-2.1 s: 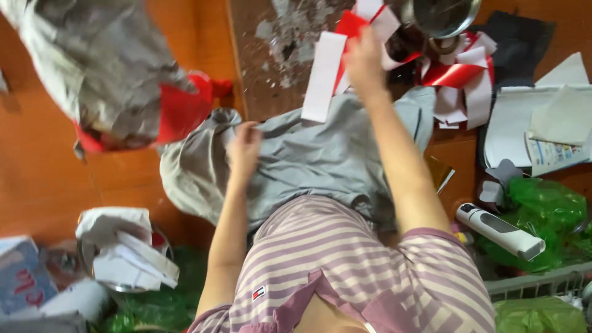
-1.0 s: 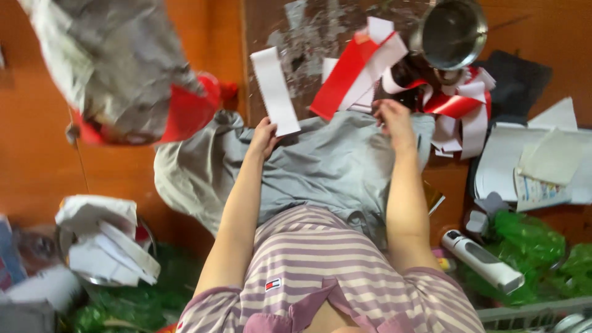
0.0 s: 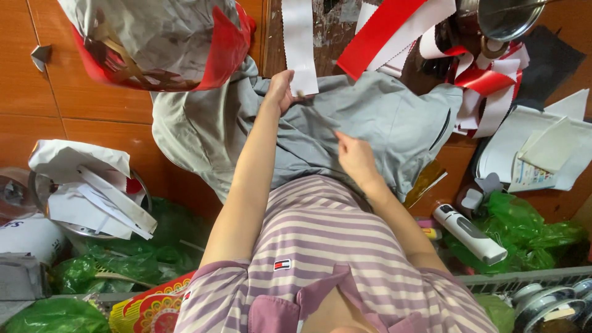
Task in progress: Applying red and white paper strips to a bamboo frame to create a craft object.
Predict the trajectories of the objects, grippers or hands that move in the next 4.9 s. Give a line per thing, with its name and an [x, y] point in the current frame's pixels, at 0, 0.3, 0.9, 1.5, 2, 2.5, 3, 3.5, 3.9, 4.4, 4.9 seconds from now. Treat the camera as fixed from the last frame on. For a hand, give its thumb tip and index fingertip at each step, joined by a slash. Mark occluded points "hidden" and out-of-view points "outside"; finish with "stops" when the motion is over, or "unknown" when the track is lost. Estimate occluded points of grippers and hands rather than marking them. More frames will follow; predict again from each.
red and white paper strip: [299, 43] [298, 43] [290, 50] [296, 67] [295, 96] [296, 103] [242, 106] [165, 50] [186, 14] [203, 9] [197, 16]
left hand: [292, 71]/[303, 71] [291, 70]/[302, 70] [285, 78]/[296, 77] [294, 80]/[303, 80] [309, 112]/[303, 90] [277, 113]/[281, 103] [201, 116]/[196, 105] [51, 16]/[91, 31] outside outside outside
right hand: [340, 141]/[336, 132] [341, 146]/[337, 134] [337, 69]/[333, 42] [330, 101]/[326, 76] [311, 103]/[306, 96] [317, 86]/[314, 71] [321, 71]/[313, 71] [281, 30]/[273, 31] outside outside outside

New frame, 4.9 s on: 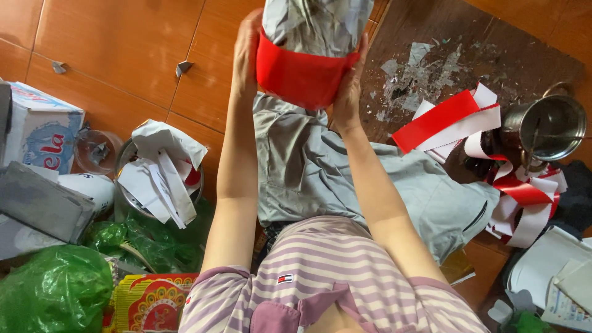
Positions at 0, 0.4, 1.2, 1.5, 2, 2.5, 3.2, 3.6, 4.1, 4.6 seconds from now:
red and white paper strip: [303, 77] [300, 76] [325, 93] stops
red and white paper strip: [435, 121] [435, 121] [435, 121] [448, 110] [407, 123] [372, 120] [371, 126] [373, 118] [368, 117] [371, 113]
thin glue brush: hidden hidden hidden hidden hidden hidden [392, 112] [374, 170] [386, 179] [381, 97]
left hand: [250, 24]/[266, 14] [240, 56]/[256, 29] [286, 122]/[291, 122] [347, 132]/[352, 133] [372, 149]/[373, 133] [364, 136]/[362, 134] [354, 148]/[360, 144] [353, 138]/[361, 140] [353, 131]/[364, 135] [355, 132]/[365, 136]
right hand: [355, 71]/[367, 36] [323, 98]/[350, 55] [386, 143]/[402, 126] [408, 139]/[410, 137] [434, 119]/[437, 109] [540, 149]/[543, 141] [401, 150]/[399, 132] [388, 203]/[385, 189] [394, 208]/[393, 196] [383, 135]/[387, 116]

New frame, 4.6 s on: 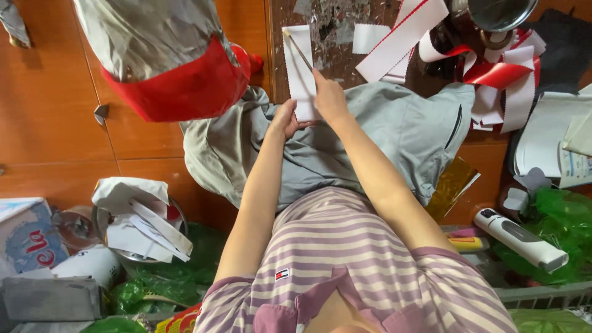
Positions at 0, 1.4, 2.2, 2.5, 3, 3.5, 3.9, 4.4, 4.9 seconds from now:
red and white paper strip: [300, 72] [293, 107] [140, 49] [155, 37] [181, 36] [183, 39] [150, 43] [171, 37] [171, 37]
red and white paper strip: [401, 40] [401, 40] [401, 40] [401, 40] [401, 40] [401, 40] [401, 40] [401, 40] [389, 36]
left hand: [297, 98]/[310, 97] [289, 111]/[288, 103] [49, 50]/[86, 70] [71, 35]/[105, 62] [134, 23]/[145, 44] [136, 32]/[151, 18] [115, 60]/[121, 26] [119, 60]/[129, 44] [166, 131]/[176, 128]
right hand: [321, 90]/[315, 68] [311, 109]/[302, 96] [261, 13]/[258, 33] [266, 9]/[276, 40] [250, 24]/[246, 35] [250, 20]/outside [235, 58]/[235, 3] [231, 55]/[235, 1] [347, 75]/[364, 50]

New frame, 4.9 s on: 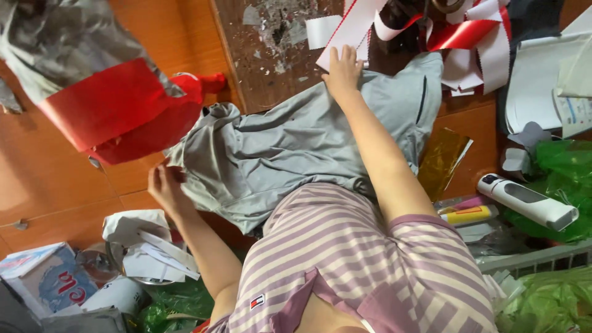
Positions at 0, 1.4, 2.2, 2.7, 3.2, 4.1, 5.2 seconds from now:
red and white paper strip: [350, 32] [266, 128] [267, 130] [273, 132] [281, 125] [289, 138] [304, 93]
red-handled scissors: hidden hidden hidden [473, 61] [510, 99] [350, 158] [299, 145]
long curled red and white paper ribbon: [460, 35] [460, 35] [481, 20] [479, 23] [534, 46] [537, 57] [537, 57]
left hand: [160, 164]/[168, 159] [264, 117]/[272, 114] [265, 117]/[274, 115] [269, 120]/[273, 116] [284, 123]/[263, 89] [291, 147]/[272, 101] [283, 128]/[283, 123]
right hand: [322, 75]/[333, 48] [410, 27]/[412, 19] [421, 11]/[427, 3] [456, 83]/[469, 56] [507, 95]/[517, 89] [391, 163]/[351, 163] [322, 118]/[328, 103]

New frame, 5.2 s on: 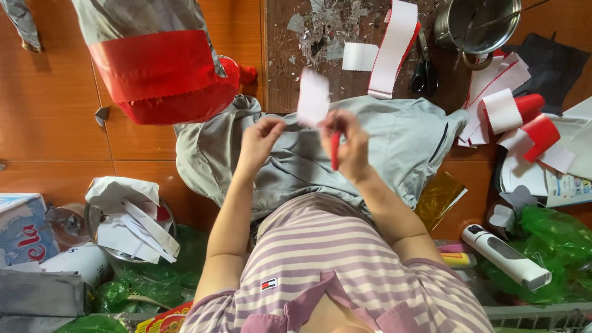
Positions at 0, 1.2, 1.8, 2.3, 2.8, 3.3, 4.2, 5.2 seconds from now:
red and white paper strip: [313, 98] [275, 136] [264, 136] [284, 127] [300, 75] [301, 74] [296, 77] [291, 76]
thin glue brush: [464, 39] [464, 39] [464, 39] [464, 39] [464, 39] [462, 24] [295, 86] [284, 50]
red-handled scissors: [335, 141] [346, 155] [380, 65] [421, 73] stops
left hand: [283, 127]/[283, 123] [276, 134]/[284, 120] [268, 127]/[279, 120] [290, 116]/[301, 119] [290, 100]/[289, 90] [287, 97]/[284, 95] [295, 105]/[300, 103] [286, 104]/[292, 102]
right hand: [325, 127]/[335, 114] [367, 164]/[334, 161] [379, 75]/[380, 73] [320, 99]/[311, 80] [400, 30]/[414, 15] [444, 69]/[446, 60] [324, 119]/[319, 103] [305, 88]/[300, 68]

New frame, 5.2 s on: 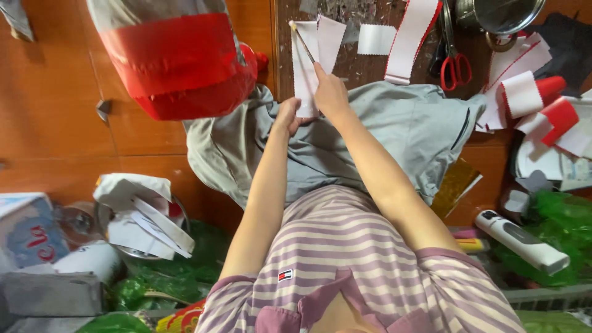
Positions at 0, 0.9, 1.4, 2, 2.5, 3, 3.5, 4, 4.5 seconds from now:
red and white paper strip: [305, 69] [334, 98] [291, 114] [138, 14] [147, 17] [144, 13] [139, 13] stops
thin glue brush: [303, 43] hidden hidden hidden [449, 35] [449, 35] [449, 35] [449, 35] [457, 24]
left hand: [300, 100]/[307, 97] [319, 98]/[329, 95] [293, 123]/[288, 116] outside/[65, 18] outside/[125, 23] [116, 10]/outside [109, 34]/[117, 6] [102, 46]/[105, 26] [262, 105]/[261, 104]
right hand: [322, 83]/[316, 61] [355, 103]/[347, 90] [307, 110]/[301, 103] outside outside/[228, 10] outside [222, 22]/outside [223, 33]/outside [448, 30]/[463, 18]

